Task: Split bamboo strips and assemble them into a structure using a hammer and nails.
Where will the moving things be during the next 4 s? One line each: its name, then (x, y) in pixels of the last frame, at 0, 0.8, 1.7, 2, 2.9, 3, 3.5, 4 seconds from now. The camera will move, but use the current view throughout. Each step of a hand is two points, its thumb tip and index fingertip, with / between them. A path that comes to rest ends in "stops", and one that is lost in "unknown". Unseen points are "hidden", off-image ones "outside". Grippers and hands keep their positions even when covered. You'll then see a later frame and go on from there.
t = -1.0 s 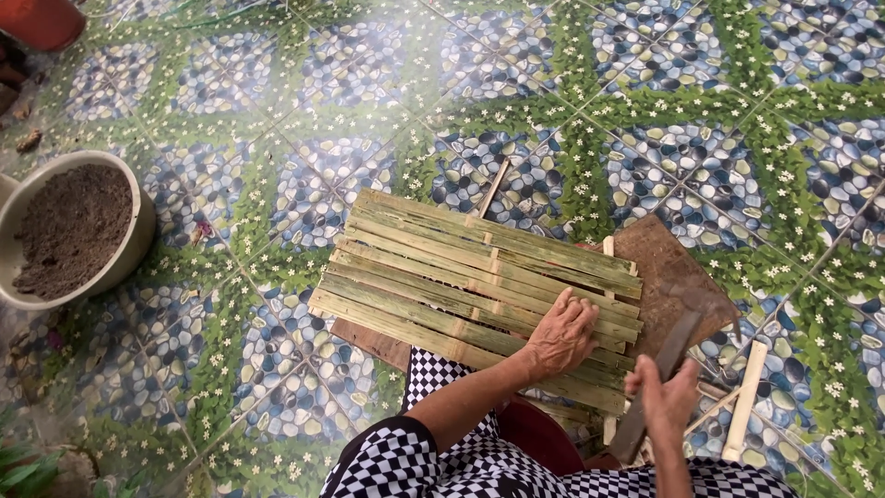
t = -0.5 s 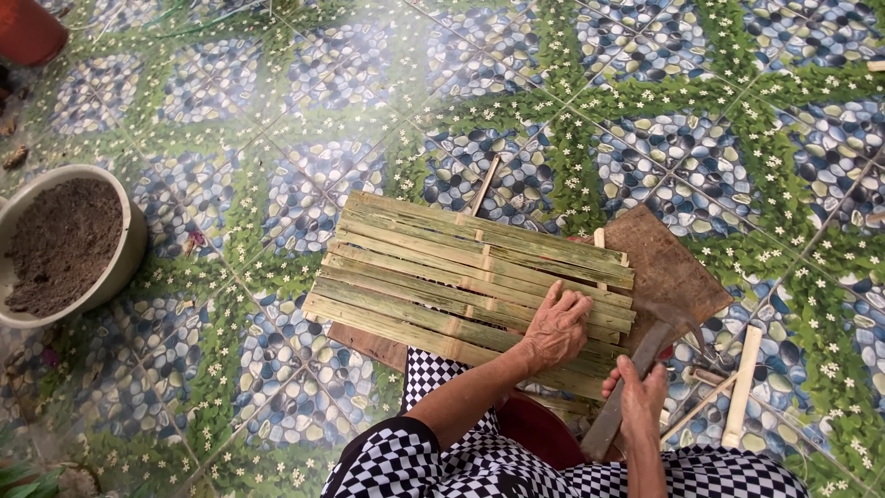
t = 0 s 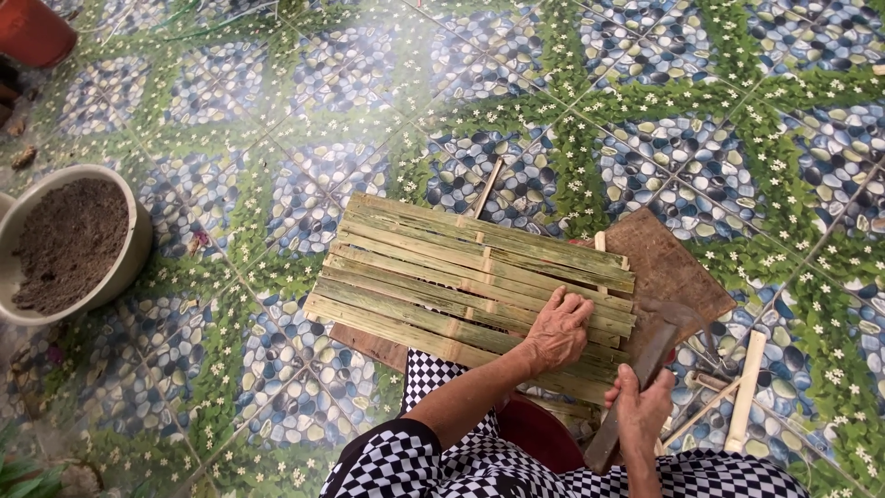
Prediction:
claw hammer with dark wooden handle: (640, 376) (659, 378) (644, 373) (654, 376) (660, 374) (685, 378) (672, 382) (647, 395)
left hand: (584, 332)/(580, 326) (591, 331)/(582, 326) (594, 317)/(602, 295) (594, 319)/(603, 293) (596, 319)/(608, 288) stops
right hand: (628, 365)/(642, 369) (646, 367)/(651, 368) (624, 384)/(655, 382) (631, 381)/(661, 387) (642, 382)/(666, 390) (662, 379)/(686, 392) (650, 391)/(674, 400) (631, 408)/(653, 413)

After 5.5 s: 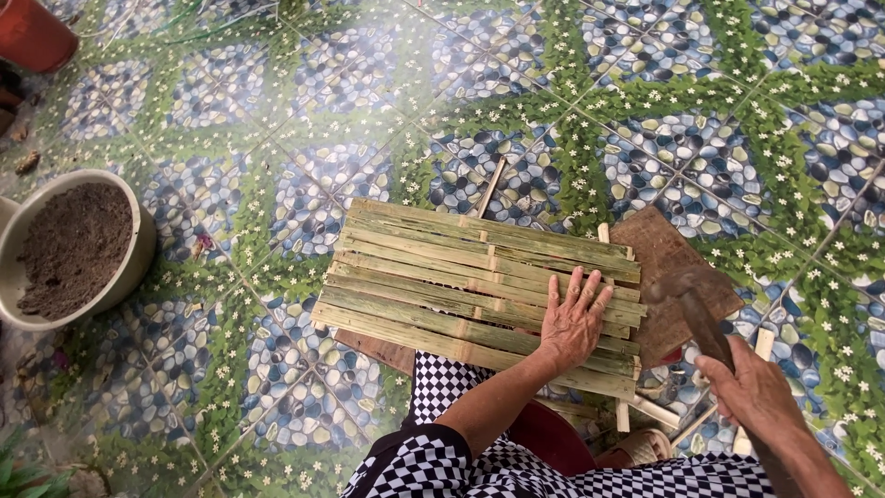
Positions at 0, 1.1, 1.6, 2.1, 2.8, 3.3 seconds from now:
claw hammer with dark wooden handle: (716, 349) (695, 355) (656, 338) (707, 325) (693, 306) (697, 322)
left hand: (604, 320)/(610, 286) (600, 316)/(607, 287) (600, 321)/(607, 288) (596, 322)/(603, 296) (559, 371)/(565, 340) (409, 386)/(415, 390)
right hand: (700, 362)/(710, 355) (672, 358)/(699, 362) (648, 348)/(664, 353) (694, 336)/(720, 335) (675, 322)/(707, 316) (687, 328)/(711, 318)

